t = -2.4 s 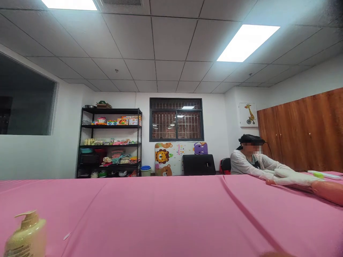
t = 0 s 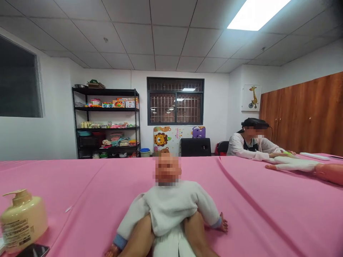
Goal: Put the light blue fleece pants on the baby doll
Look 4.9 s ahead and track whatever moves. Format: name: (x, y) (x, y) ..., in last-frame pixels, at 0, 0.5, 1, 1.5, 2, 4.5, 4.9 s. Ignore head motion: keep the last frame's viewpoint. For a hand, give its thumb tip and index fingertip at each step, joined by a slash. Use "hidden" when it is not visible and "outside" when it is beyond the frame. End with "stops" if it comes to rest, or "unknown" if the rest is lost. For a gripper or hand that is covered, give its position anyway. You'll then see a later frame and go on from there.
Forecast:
baby doll in a white top: (169, 218) (169, 199) (169, 188) (169, 186) (168, 187) (171, 188) (171, 188)
right hand: (182, 205)/(178, 205) (182, 198)/(181, 201) unknown

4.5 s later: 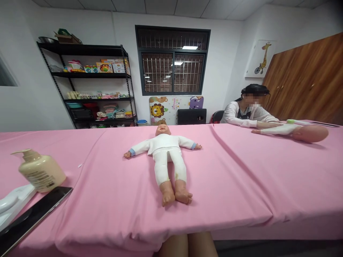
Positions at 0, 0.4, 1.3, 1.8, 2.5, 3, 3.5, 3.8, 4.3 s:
baby doll in a white top: (166, 149) (166, 149) (166, 149) (166, 149) (162, 140) (163, 139) (163, 140) stops
light blue fleece pants: hidden hidden (171, 212) (172, 195) (170, 176) (169, 171) (166, 175) (168, 174) (166, 175)

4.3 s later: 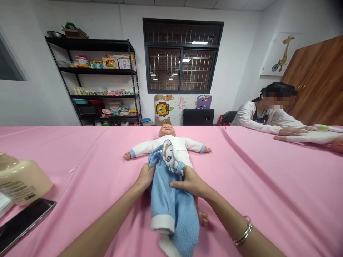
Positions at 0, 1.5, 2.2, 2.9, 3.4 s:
light blue fleece pants: (171, 194) (175, 187) (174, 175) (176, 189) (176, 198)
left hand: (161, 160)/(164, 163) (172, 176)/(166, 166) (155, 169)/(152, 158) (165, 191)/(173, 188) (184, 198)/(187, 203)
right hand: (170, 183)/(168, 164) (177, 166)/(174, 166) (190, 158)/(185, 153) (183, 170)/(184, 163) unknown

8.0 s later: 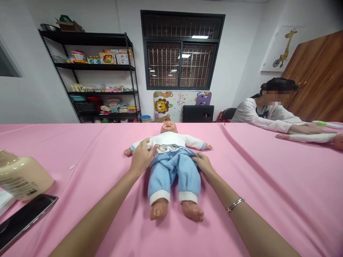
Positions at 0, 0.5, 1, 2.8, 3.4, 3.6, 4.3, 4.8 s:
baby doll in a white top: (170, 145) (170, 145) (167, 149) (171, 146) (172, 152) stops
light blue fleece pants: (174, 168) (173, 170) (172, 179) (174, 175) (177, 183) stops
left hand: (157, 146)/(151, 140) (157, 155)/(161, 154) (156, 161)/(157, 158) (154, 158)/(155, 162) (160, 158)/(159, 159) (156, 158)/(156, 157) (146, 150)/(148, 152) (154, 158)/(154, 156)
right hand: (191, 158)/(190, 155) (185, 157)/(181, 157) (185, 160)/(186, 160) (192, 150)/(186, 153) (192, 154)/(193, 149) (190, 152)/(188, 153) (194, 154)/(195, 153) (192, 155)/(192, 154)

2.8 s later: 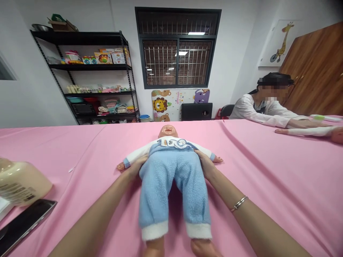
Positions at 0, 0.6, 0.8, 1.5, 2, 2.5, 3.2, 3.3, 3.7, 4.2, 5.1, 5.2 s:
baby doll in a white top: (170, 145) (172, 152) (171, 151) (170, 153) (170, 153) (170, 153) (170, 153) (170, 153) (169, 153) (170, 154) (168, 155) (168, 156)
light blue fleece pants: (174, 175) (177, 183) (177, 182) (177, 183) (177, 183) (177, 183) (178, 184) (178, 184) (175, 187) (171, 192) (173, 187) (172, 186)
left hand: (153, 158)/(154, 162) (159, 158)/(158, 159) (155, 159)/(155, 158) (145, 151)/(146, 152) (153, 158)/(153, 156) (146, 155)/(149, 153) (154, 159)/(154, 149) (154, 160)/(152, 149) unknown
right hand: (191, 149)/(185, 152) (191, 153)/(192, 148) (189, 151)/(187, 152) (194, 152)/(194, 151) (192, 154)/(191, 153) (192, 154)/(191, 153) (193, 154)/(192, 152) (195, 149)/(194, 147) (133, 159)/(130, 155) (126, 163)/(123, 158) (139, 137)/(145, 139) (142, 134)/(146, 137)

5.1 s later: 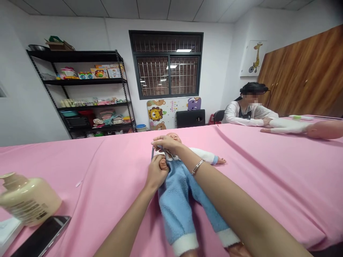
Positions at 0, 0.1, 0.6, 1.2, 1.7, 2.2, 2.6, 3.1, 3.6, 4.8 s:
light blue fleece pants: (185, 188) (184, 187) (185, 186) (184, 185) (187, 184) (191, 186) (191, 185) (192, 187) stops
left hand: (165, 166)/(168, 162) (164, 165)/(166, 160) (131, 166)/(122, 162) (158, 157)/(156, 166) (182, 157)/(183, 157) (194, 161)/(195, 163) (191, 153)/(191, 147) (196, 156)/(200, 146) (195, 155)/(199, 144) (191, 153)/(191, 145)
right hand: (150, 144)/(155, 146) (151, 141)/(154, 144) (173, 132)/(175, 135) (195, 160)/(194, 161) (196, 156)/(197, 162) (206, 149)/(204, 152) (201, 157)/(203, 149) (213, 149)/(214, 141) (210, 145)/(226, 133) (199, 154)/(194, 149)

